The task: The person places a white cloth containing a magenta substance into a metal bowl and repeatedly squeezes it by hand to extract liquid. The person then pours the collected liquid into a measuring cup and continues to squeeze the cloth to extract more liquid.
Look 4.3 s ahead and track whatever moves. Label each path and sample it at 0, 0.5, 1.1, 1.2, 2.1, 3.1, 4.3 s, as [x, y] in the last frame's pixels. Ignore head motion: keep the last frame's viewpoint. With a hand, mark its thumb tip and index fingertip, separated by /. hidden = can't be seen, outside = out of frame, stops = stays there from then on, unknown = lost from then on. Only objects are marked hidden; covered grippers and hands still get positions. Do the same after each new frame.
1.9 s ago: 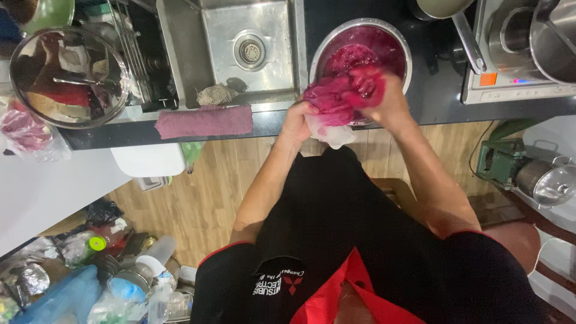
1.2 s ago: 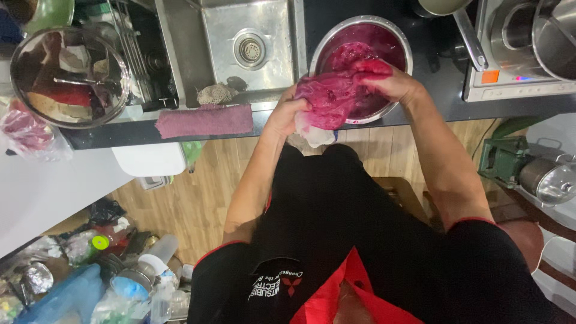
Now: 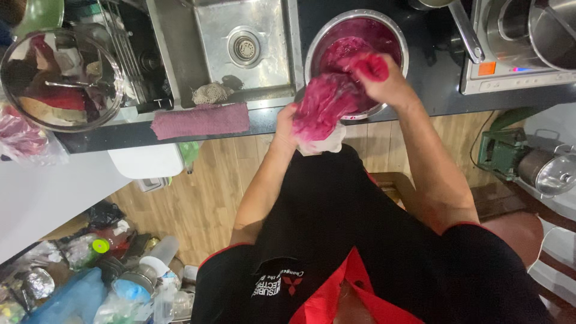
magenta-stained white straining cloth: [324, 108] [303, 107] [297, 105] [297, 104] [299, 102] [300, 102] [306, 100]
left hand: [295, 105]/[313, 99] [277, 105]/[291, 97] [271, 102]/[285, 95] [271, 102]/[285, 94] [273, 99]/[286, 92] [273, 100]/[287, 90] [278, 96]/[296, 87]
right hand: [352, 72]/[343, 68] [362, 75]/[364, 58] [349, 86]/[340, 59] [347, 96]/[335, 71] [340, 96]/[336, 96] [337, 106]/[337, 108] [356, 103]/[352, 95]

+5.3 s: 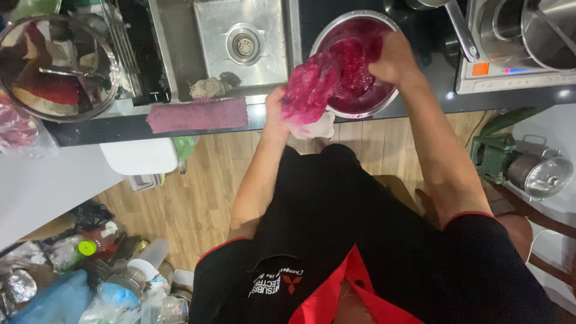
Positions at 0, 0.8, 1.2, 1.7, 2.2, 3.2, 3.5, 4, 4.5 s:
magenta-stained white straining cloth: [309, 95] [303, 99] [300, 99] [303, 97] [298, 92] [269, 79] [260, 77] [208, 67] [189, 62]
left hand: [284, 89]/[300, 83] [279, 95]/[293, 86] [275, 95]/[290, 85] [277, 92]/[291, 86] [274, 84]/[290, 79] [246, 67]/[263, 62] [234, 62]/[252, 55] [179, 61]/[195, 51] [160, 61]/[176, 43]
right hand: [369, 64]/[368, 49] [360, 70]/[362, 56] [386, 58]/[407, 43] [360, 90]/[359, 81] [352, 96]/[354, 69] [351, 59]/[358, 43] [344, 27]/[352, 16] outside outside

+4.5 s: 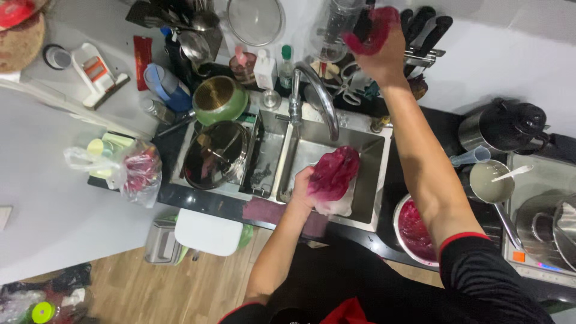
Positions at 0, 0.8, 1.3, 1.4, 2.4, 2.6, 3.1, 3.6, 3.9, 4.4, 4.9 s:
magenta-stained white straining cloth: [333, 177] [313, 172] [333, 179] [343, 177] [389, 173] [391, 177] [391, 175] [390, 176] [395, 176] [411, 170] [409, 172]
clear plastic measuring cup: [335, 31] [356, 31] [439, 84] [432, 116] [405, 155] [404, 159] [404, 159] [413, 159] stops
left hand: [313, 170]/[330, 164] [292, 167]/[306, 161] [311, 175]/[326, 165] [322, 171]/[336, 165] [372, 167]/[380, 166] [375, 170]/[384, 168] [375, 167]/[386, 167] [374, 168]/[381, 168] [376, 169]/[386, 168] [402, 163]/[408, 161] [398, 160]/[405, 162]
right hand: [344, 38]/[367, 17] [353, 13]/outside [487, 79]/[482, 68] [473, 99]/[457, 99] [416, 144]/[412, 152] [413, 143]/[413, 149] [413, 151]/[413, 148] [422, 152]/[426, 150] [428, 150]/[422, 149] [431, 151]/[434, 154] [431, 150]/[435, 153]

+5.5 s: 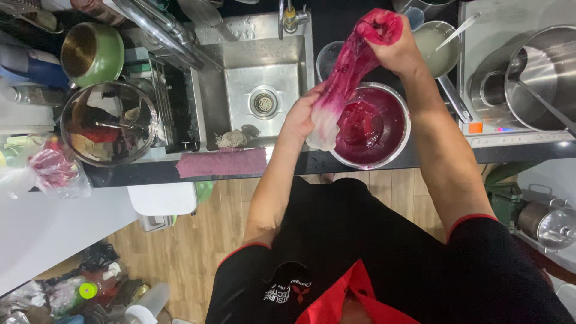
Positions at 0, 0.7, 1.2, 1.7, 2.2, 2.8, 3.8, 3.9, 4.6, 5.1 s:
magenta-stained white straining cloth: [342, 81] [328, 78] [328, 74] [334, 74] [336, 67] [331, 66] [339, 68] [338, 69] [332, 71] [325, 75]
stainless steel bowl: [369, 126] [369, 126] [369, 126] [369, 126] [369, 126] [369, 126] [367, 125] [366, 125] [419, 92] [398, 48]
left hand: [323, 92]/[335, 81] [292, 80]/[313, 69] [289, 83]/[305, 70] [294, 75]/[307, 65] [312, 78]/[308, 66] [320, 77]/[310, 75] [332, 80]/[322, 64] [334, 83]/[322, 64] [330, 86]/[320, 63] [331, 86]/[319, 59]
right hand: [360, 30]/[361, 30] [356, 33]/[359, 37] [365, 33]/[367, 38] [376, 35]/[378, 40] [373, 35]/[373, 38] [346, 90]/[340, 80] [387, 131]/[396, 129] [387, 136]/[389, 136] [446, 114]/[445, 112] [426, 59]/[425, 56]

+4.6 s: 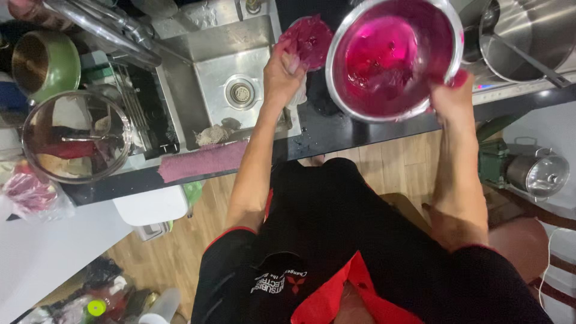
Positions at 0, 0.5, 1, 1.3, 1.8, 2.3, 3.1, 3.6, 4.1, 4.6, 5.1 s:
magenta-stained white straining cloth: [305, 47] [298, 52] [299, 58] [305, 53] [307, 52] stops
stainless steel bowl: [394, 56] [367, 8] outside outside outside outside [314, 0] [312, 2] outside outside [310, 2]
right hand: [428, 76]/[428, 75] [401, 20]/[399, 16] outside [398, 3]/outside [379, 5]/outside [372, 16]/outside [366, 26]/outside [367, 18]/outside [375, 19]/outside [373, 23]/outside [372, 17]/outside

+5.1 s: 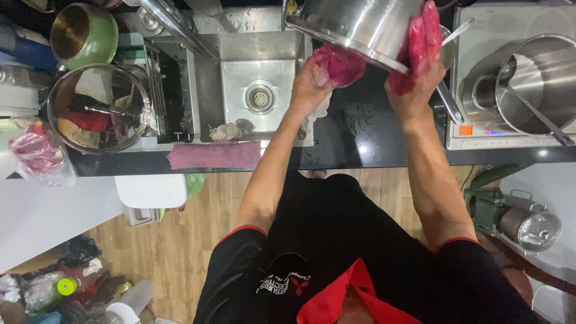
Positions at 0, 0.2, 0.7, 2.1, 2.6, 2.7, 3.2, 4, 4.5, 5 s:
stainless steel bowl: [356, 25] [351, 27] [359, 21] [357, 15] [418, 42] [420, 55] [387, 121] [363, 126] stops
right hand: [405, 49]/[416, 19] [398, 46]/[408, 17] [396, 55]/[410, 19] [397, 40]/[411, 7] [449, 67]/[478, 53] [451, 77]/[467, 62] [415, 131]/[417, 123] [398, 106]/[410, 94] [355, 43]/[347, 54] [360, 49]/[358, 52]

